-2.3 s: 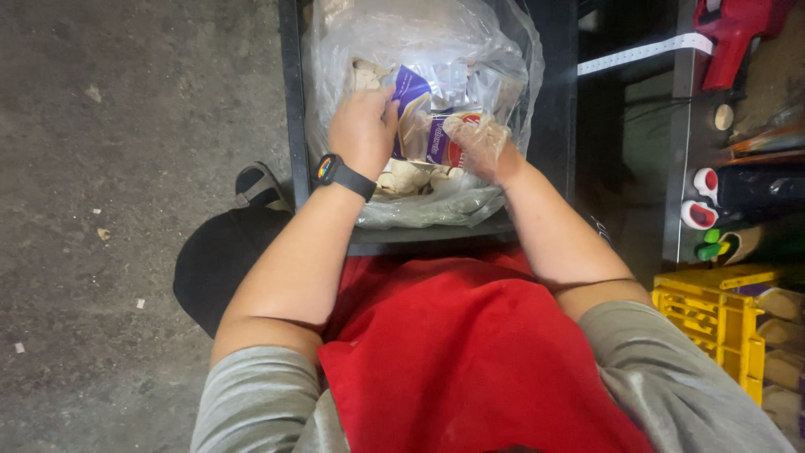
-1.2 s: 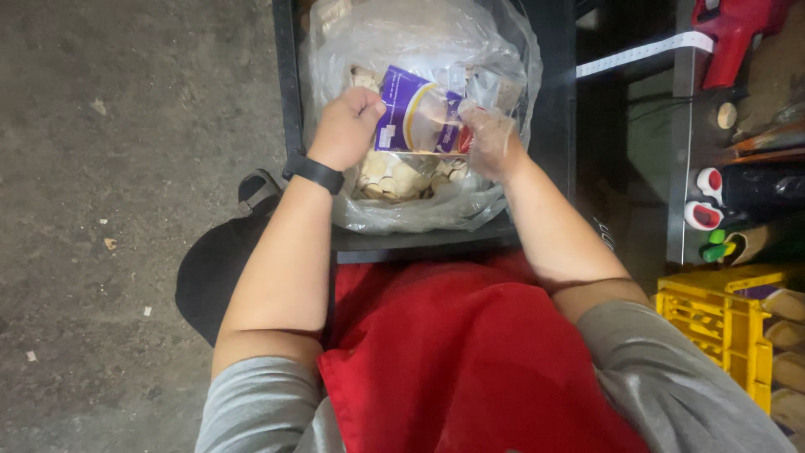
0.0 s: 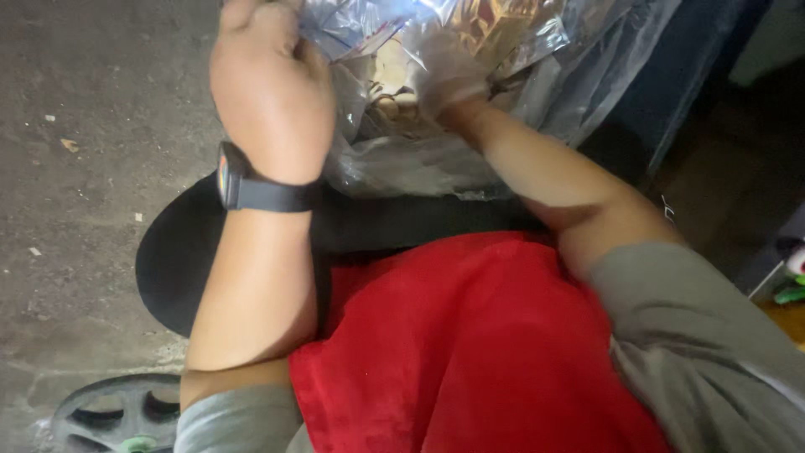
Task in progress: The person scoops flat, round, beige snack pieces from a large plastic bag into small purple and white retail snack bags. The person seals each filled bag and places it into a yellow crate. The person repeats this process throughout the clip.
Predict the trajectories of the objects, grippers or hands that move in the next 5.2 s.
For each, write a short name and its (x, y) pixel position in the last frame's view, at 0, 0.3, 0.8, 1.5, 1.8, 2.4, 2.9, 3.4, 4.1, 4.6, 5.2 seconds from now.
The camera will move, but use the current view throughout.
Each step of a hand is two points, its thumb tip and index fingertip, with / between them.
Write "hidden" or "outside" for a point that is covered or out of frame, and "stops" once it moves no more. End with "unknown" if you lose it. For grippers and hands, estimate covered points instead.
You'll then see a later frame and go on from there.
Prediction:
purple and white snack bag: (350, 25) (356, 28) (340, 2) outside (355, 6) (384, 17) (426, 37) (439, 47) (416, 42) (418, 54) (417, 38)
left hand: (297, 54)/(306, 18) (277, 64)/(295, 21) (265, 51)/(274, 8) (274, 50)/(282, 9) (282, 48)/(293, 4) (332, 51)/(341, 16) (398, 72)/(408, 66) (428, 60)/(444, 42) (377, 64)/(387, 36) (382, 81)/(389, 42) (381, 60)/(389, 39)
right hand: (412, 64)/(406, 50) (350, 95)/(349, 90) (361, 66)/(369, 62) (358, 75)/(366, 73) (340, 81)/(349, 77) (500, 52)/(450, 35) (494, 91)/(464, 33) (455, 97)/(443, 59) (447, 108)/(439, 63) (407, 117)/(406, 86) (414, 128)/(408, 108)

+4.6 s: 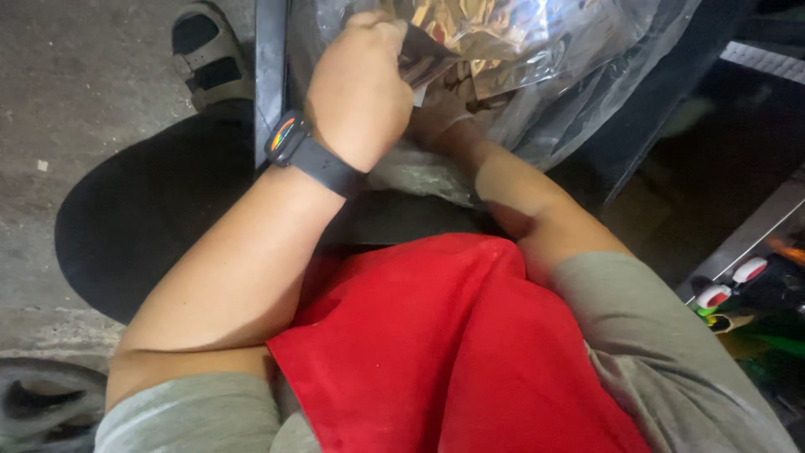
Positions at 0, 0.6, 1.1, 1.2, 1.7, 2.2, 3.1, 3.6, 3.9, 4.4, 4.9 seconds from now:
purple and white snack bag: (428, 54) (430, 38) (432, 42) (443, 62) (465, 89) (469, 83) (452, 87) (551, 86) (537, 116) (551, 137) (552, 139)
handful of round beige snack pieces: hidden hidden (521, 91) (528, 95) (489, 69) (491, 103) hidden hidden hidden hidden hidden
left hand: (386, 72)/(401, 34) (389, 50)/(402, 32) (407, 37)/(416, 29) (415, 54)/(426, 44) (469, 79)/(463, 78) (475, 68)/(471, 62) (479, 33)/(471, 4) (501, 100)/(545, 42) (501, 89)/(539, 41) (504, 134)/(542, 54) (503, 132)/(533, 52)
right hand: (389, 113)/(392, 81) (396, 126)/(391, 104) (526, 85)/(486, 45) (564, 109)/(509, 55) (495, 98)/(505, 49) (483, 97)/(491, 61) (497, 113)/(493, 94) (580, 180)/(619, 128) (546, 201)/(569, 150) (556, 216)/(567, 195) (596, 288)/(593, 187)

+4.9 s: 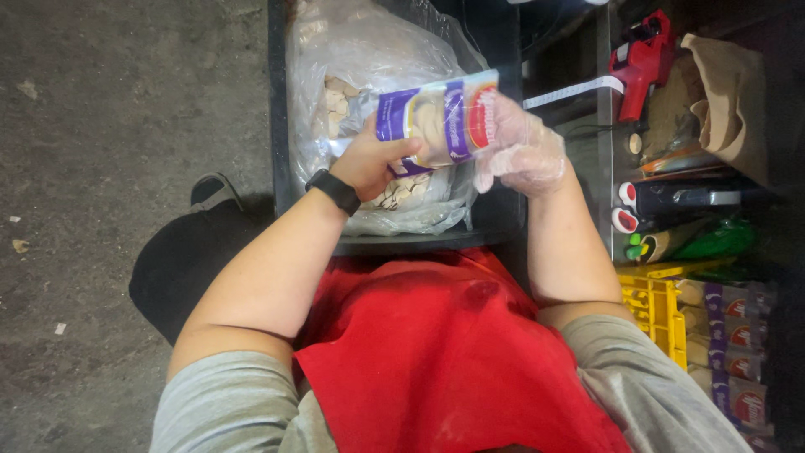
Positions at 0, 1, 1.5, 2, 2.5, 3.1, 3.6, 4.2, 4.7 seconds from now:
purple and white snack bag: (436, 123) (434, 140) (436, 151) (441, 155) (428, 140) (635, 212) (648, 352) (653, 404) hidden
left hand: (416, 142)/(415, 108) (408, 127)/(412, 113) (410, 136)/(409, 121) (421, 153)/(430, 140) (413, 136)/(415, 120) (352, 128)/(353, 123) (325, 136)/(325, 135) (316, 131)/(313, 133) (332, 145)/(327, 134)
right hand: (496, 174)/(458, 118) (466, 135)/(462, 136) (461, 142)/(456, 144) (473, 149)/(472, 142) (466, 145)/(465, 140) (643, 236)/(657, 234) (631, 364)/(655, 368) (654, 414)/(674, 417) (663, 337)/(681, 330)

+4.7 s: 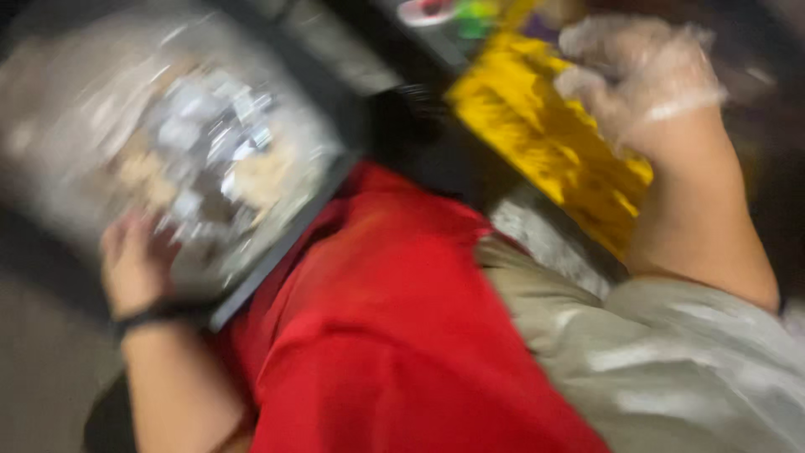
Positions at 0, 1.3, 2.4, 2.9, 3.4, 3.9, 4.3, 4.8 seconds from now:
purple and white snack bag: hidden (169, 190) (136, 168) (137, 177) (129, 184) (99, 192) (129, 198) (142, 136)
left hand: (136, 221)/(132, 210) (157, 211)/(145, 207) (121, 175)/(132, 152) (134, 172)/(141, 155) (128, 174)/(143, 165) (149, 186)/(147, 189) (190, 190)/(186, 187) (119, 179)/(124, 184)
right hand: (563, 80)/(578, 49) (193, 136)/(203, 131) (134, 164)/(122, 156) (135, 165)/(128, 158) (127, 183)/(112, 161) (114, 251)/(110, 224) (149, 179)/(170, 202) (134, 90)/(130, 108)

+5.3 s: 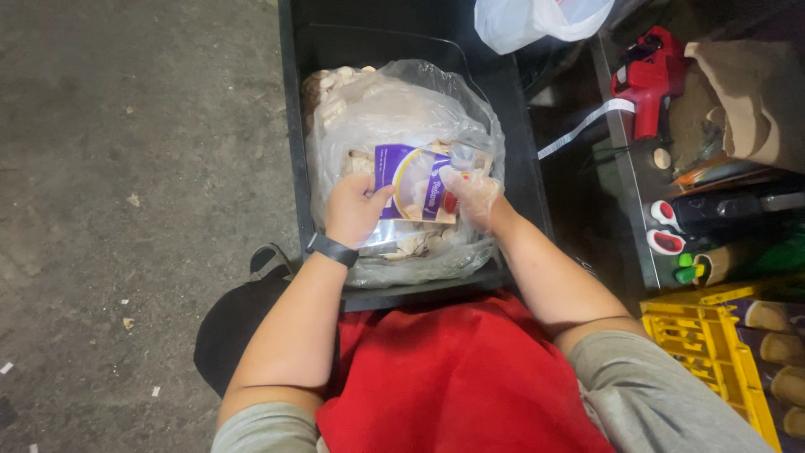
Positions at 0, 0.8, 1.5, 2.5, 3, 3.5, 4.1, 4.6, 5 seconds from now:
purple and white snack bag: (421, 184) (428, 185) (433, 183) (425, 183) (426, 176) (412, 177) (392, 222) stops
left hand: (392, 190)/(376, 197) (395, 188)/(383, 190) (397, 182)/(387, 185) (384, 182)/(378, 171) (385, 180)/(382, 172) (371, 188)/(367, 181) (383, 222)/(382, 218) (358, 220)/(362, 218) (361, 226)/(367, 218)
right hand: (443, 176)/(443, 184) (460, 180)/(450, 179) (467, 171)/(452, 177) (454, 182)/(442, 179) (468, 160)/(442, 169) (449, 170)/(440, 165) (401, 241)/(398, 236) (451, 275)/(448, 271) (428, 256)/(420, 251)

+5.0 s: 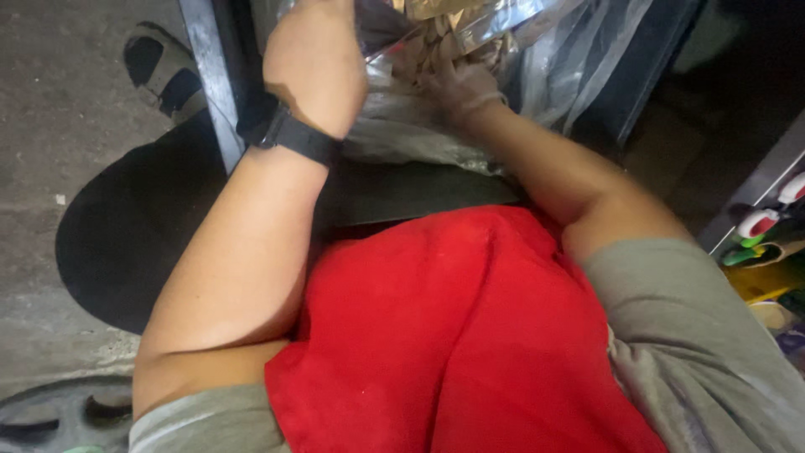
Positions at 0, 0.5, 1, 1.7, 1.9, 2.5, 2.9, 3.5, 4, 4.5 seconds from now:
purple and white snack bag: (381, 28) (386, 20) (387, 26) (387, 27) (388, 26) (390, 25) (389, 25) (389, 26) (390, 30) (409, 25)
handful of round beige snack pieces: hidden hidden hidden hidden hidden hidden hidden hidden (442, 81) (498, 35)
left hand: (333, 25)/(345, 8) (338, 32)/(348, 16) (342, 29)/(351, 20) (337, 27)/(348, 12) (340, 29)/(351, 14) (343, 32)/(351, 18) (344, 22)/(352, 21) (349, 26)/(354, 23) (344, 13)/(350, 14) (378, 36)/(387, 36)
right hand: (430, 79)/(420, 65) (418, 67)/(422, 54) (423, 88)/(410, 67) (407, 83)/(399, 42) (426, 89)/(429, 73) (433, 91)/(425, 65) (428, 95)/(421, 87) (417, 87)/(417, 77) (445, 84)/(429, 63) (520, 21)/(472, 14)

